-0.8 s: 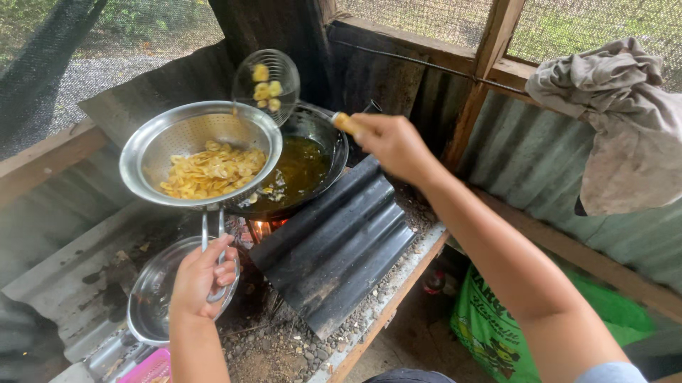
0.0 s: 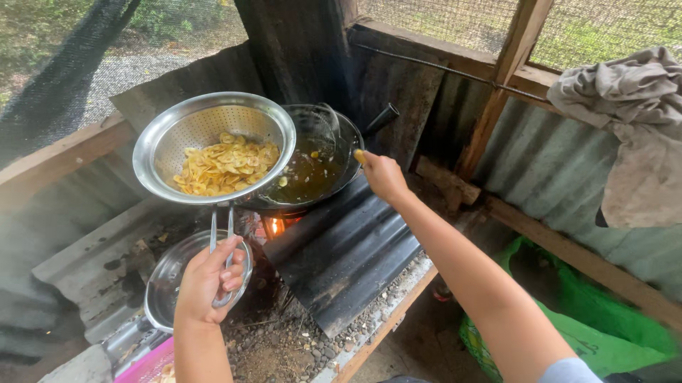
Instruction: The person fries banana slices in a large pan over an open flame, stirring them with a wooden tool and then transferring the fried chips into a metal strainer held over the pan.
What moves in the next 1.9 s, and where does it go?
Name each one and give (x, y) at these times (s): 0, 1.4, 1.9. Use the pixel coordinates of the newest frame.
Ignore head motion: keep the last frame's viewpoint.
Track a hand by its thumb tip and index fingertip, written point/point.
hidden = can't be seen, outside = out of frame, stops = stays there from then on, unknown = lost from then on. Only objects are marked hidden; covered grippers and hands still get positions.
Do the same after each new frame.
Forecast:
metal strainer with banana chips: (215, 148) (223, 146) (252, 149)
wire skimmer with wooden handle: (328, 139) (323, 84) (336, 161)
left hand: (229, 241)/(238, 242) (237, 234)/(244, 236) (257, 237)/(266, 238)
right hand: (364, 162)/(361, 154) (392, 123)/(390, 107) (377, 201)/(373, 171)

